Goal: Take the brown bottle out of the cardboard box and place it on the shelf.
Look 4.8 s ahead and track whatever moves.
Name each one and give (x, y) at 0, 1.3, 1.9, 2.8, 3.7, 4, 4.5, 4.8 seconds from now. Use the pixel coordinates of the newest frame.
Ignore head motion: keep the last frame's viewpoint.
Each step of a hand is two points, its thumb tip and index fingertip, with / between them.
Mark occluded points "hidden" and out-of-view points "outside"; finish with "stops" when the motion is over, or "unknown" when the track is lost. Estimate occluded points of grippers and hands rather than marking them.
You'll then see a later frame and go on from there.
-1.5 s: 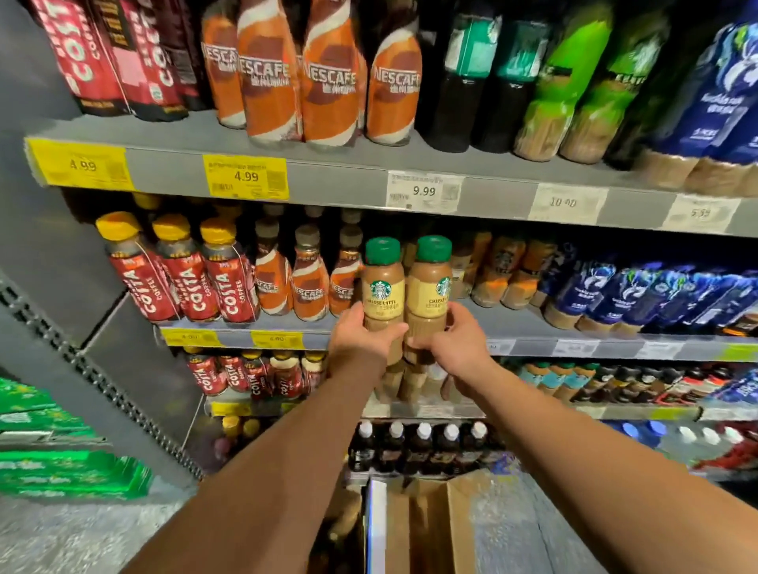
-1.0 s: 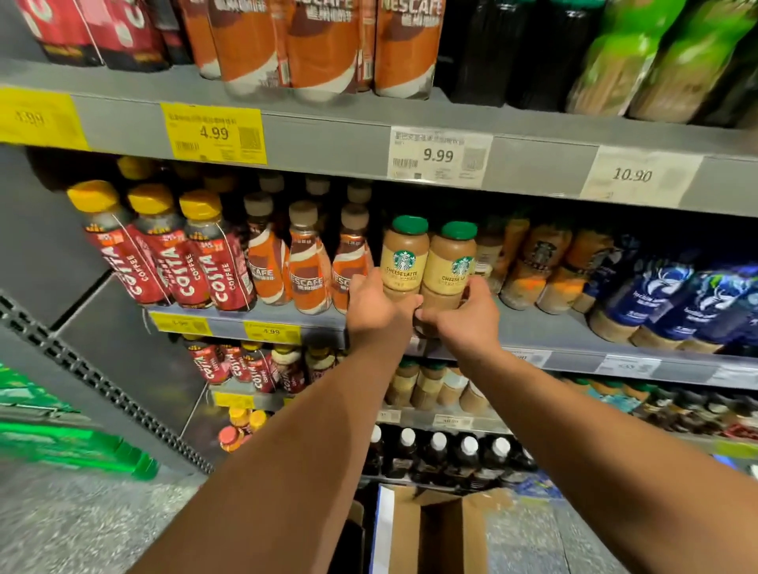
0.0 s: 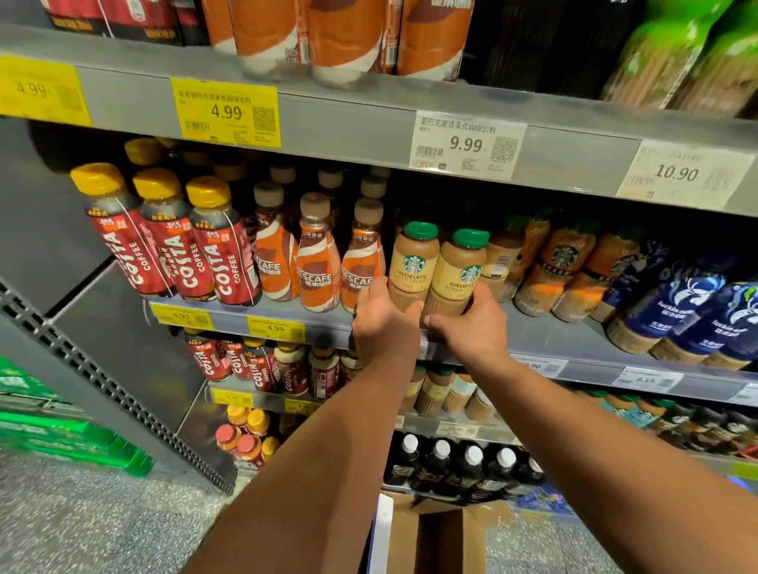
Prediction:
brown Starbucks latte bottle: hidden (231, 564) (231, 564) (236, 557) (261, 565) (266, 555) (280, 553) (331, 516)
orange Starbucks bottle: hidden outside outside outside outside outside (355, 540) (418, 495)
left hand: (418, 297)/(384, 274) outside outside/(291, 566) outside/(233, 565) outside outside/(273, 569) outside/(296, 560) outside/(344, 521)
right hand: (425, 321)/(451, 290) outside outside outside outside outside outside outside

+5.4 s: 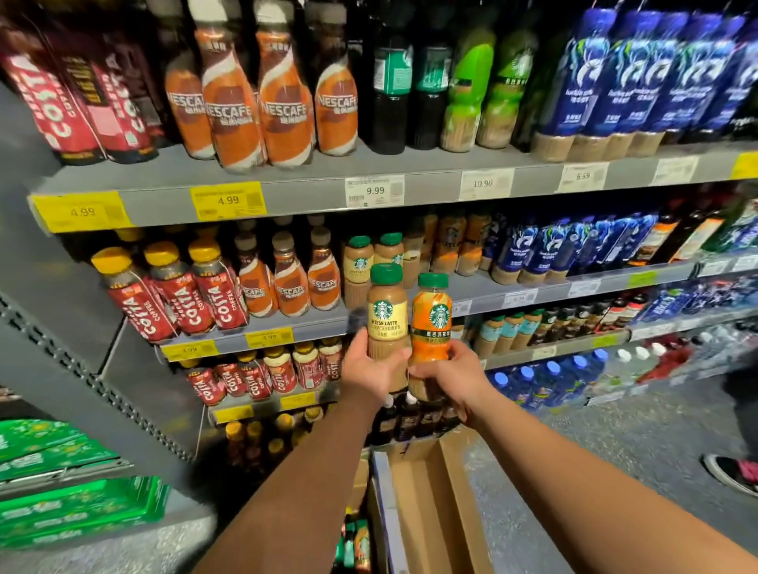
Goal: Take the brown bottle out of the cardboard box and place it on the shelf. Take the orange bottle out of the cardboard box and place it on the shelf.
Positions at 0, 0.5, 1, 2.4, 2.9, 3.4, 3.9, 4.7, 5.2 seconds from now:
brown Starbucks latte bottle: (387, 323) (432, 259) (424, 256) (417, 271) stops
orange Starbucks bottle: (431, 331) (463, 260) (450, 258) (445, 263) stops
orange Starbucks bottle: (322, 536) (322, 536) (322, 536) (322, 536) (322, 536) (322, 536) (326, 546) (328, 537) (331, 492)
orange Starbucks bottle: (361, 554) (361, 554) (361, 554) (361, 554) (361, 554) (361, 554) (372, 551) (352, 537) (362, 486)
left hand: (411, 347)/(390, 328) (450, 276)/(436, 268) (440, 265)/(408, 255) (390, 376)/(379, 375) (320, 497)/(314, 500) (324, 540)/(319, 542) (340, 564)/(322, 562) (333, 558)/(326, 540) (344, 520)/(340, 495)
right hand: (407, 369)/(426, 346) (453, 295)/(461, 278) (435, 275)/(442, 265) (423, 387)/(421, 379) (362, 516)/(369, 508) (352, 555)/(363, 554) (358, 572)/(380, 565) (337, 565)/(349, 553) (336, 521)/(361, 498)

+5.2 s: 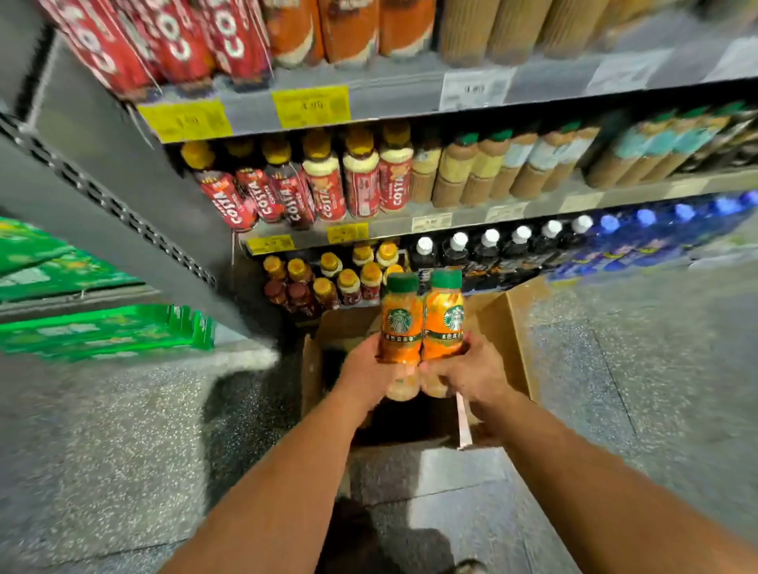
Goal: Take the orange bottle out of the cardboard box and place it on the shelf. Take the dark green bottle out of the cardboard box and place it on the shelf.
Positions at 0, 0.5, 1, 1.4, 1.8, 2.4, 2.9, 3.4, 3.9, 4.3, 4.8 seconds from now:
orange Starbucks bottle: (402, 336) (575, 237) (654, 8) outside outside outside outside stops
orange Starbucks bottle: (443, 333) (669, 217) outside outside outside outside outside outside stops
left hand: (420, 369)/(411, 340) (637, 332)/(619, 266) (716, 86)/(689, 4) outside outside outside outside outside (594, 100)/(573, 101) (466, 280)/(452, 286) (381, 387)/(378, 384)
right hand: (411, 369)/(438, 345) (598, 313)/(658, 264) (663, 159)/(739, 108) outside outside outside outside outside (654, 126)/(647, 109) (526, 285)/(520, 282) (420, 400)/(426, 392)

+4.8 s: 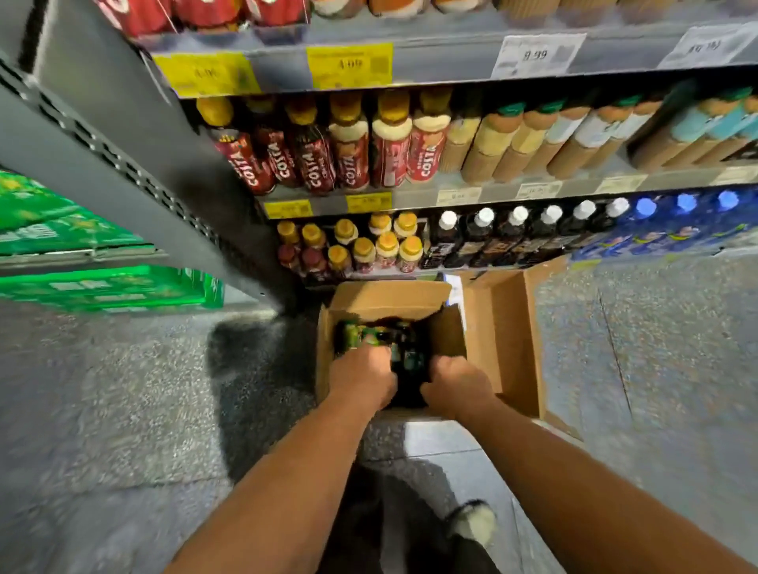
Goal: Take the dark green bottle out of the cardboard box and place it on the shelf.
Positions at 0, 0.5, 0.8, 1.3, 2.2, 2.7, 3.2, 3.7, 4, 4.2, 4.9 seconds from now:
dark green Starbucks Americano bottle: (396, 359) (396, 359) (396, 359) (394, 363) (393, 345) (460, 416) hidden hidden hidden hidden hidden
dark green Starbucks Americano bottle: (412, 367) (412, 367) (412, 367) (412, 370) (432, 340) (572, 399) hidden hidden hidden hidden hidden
left hand: (390, 371)/(387, 368) (381, 372)/(378, 366) (395, 379)/(386, 369) (403, 385)/(391, 376) (414, 373)/(407, 332) (505, 388)/(499, 333) unknown
right hand: (426, 386)/(432, 379) (411, 375)/(421, 374) (404, 390)/(415, 386) (407, 393)/(415, 383) (427, 374)/(417, 336) (512, 418)/(477, 335) unknown

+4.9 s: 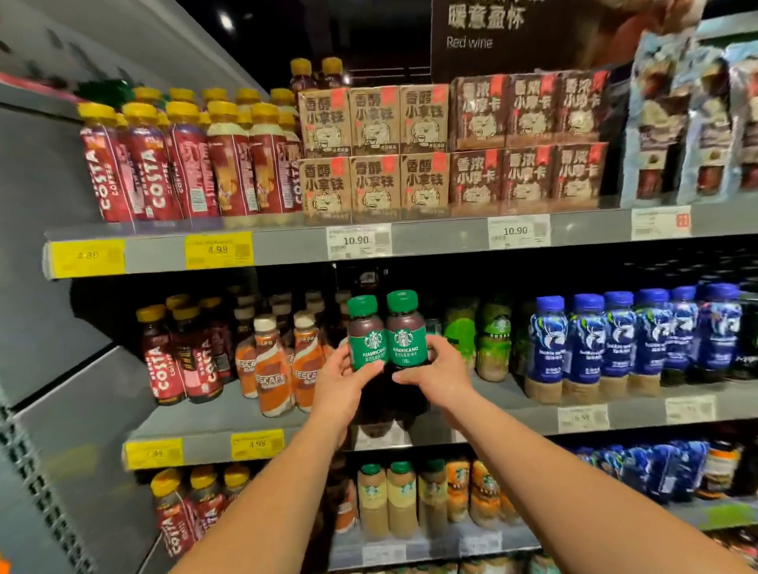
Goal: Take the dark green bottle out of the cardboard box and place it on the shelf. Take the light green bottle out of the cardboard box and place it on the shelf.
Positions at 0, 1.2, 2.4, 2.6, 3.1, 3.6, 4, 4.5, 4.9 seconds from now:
dark green Starbucks Americano bottle: (370, 361) (355, 358) stops
dark green Starbucks Americano bottle: (407, 355) (388, 357) (392, 347) stops
left hand: (382, 363)/(367, 340) (362, 379)/(352, 365) outside outside outside outside outside outside outside
right hand: (392, 379)/(408, 344) (380, 380)/(398, 366) outside outside outside outside outside outside outside

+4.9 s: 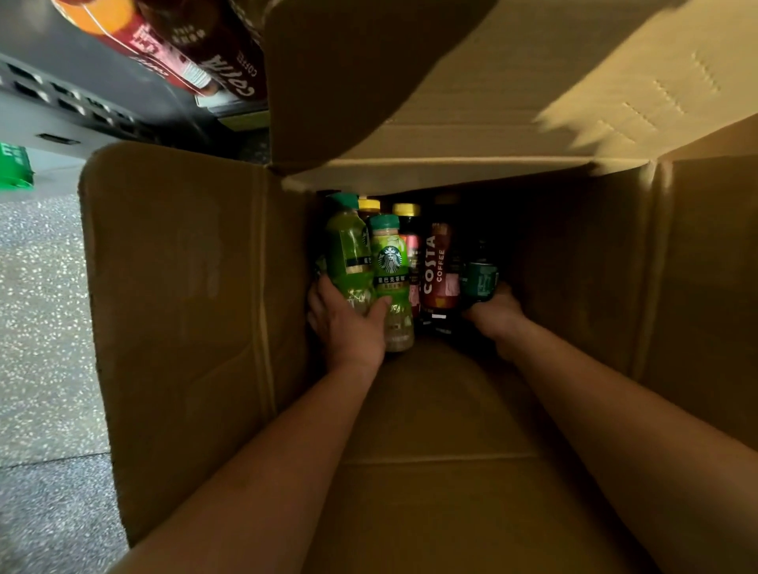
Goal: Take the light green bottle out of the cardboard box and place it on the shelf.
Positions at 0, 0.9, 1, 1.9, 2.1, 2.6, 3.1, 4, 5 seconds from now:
light green Starbucks bottle: (349, 263) (459, 264) (505, 266) hidden hidden hidden hidden hidden hidden
dark green Starbucks Americano bottle: (478, 292) (621, 312) hidden hidden hidden hidden hidden hidden hidden
left hand: (387, 293)/(323, 266) (518, 295)/(426, 245) (641, 255)/(478, 232) unknown
right hand: (459, 310)/(480, 285) (506, 288)/(481, 247) (563, 303)/(496, 234) unknown

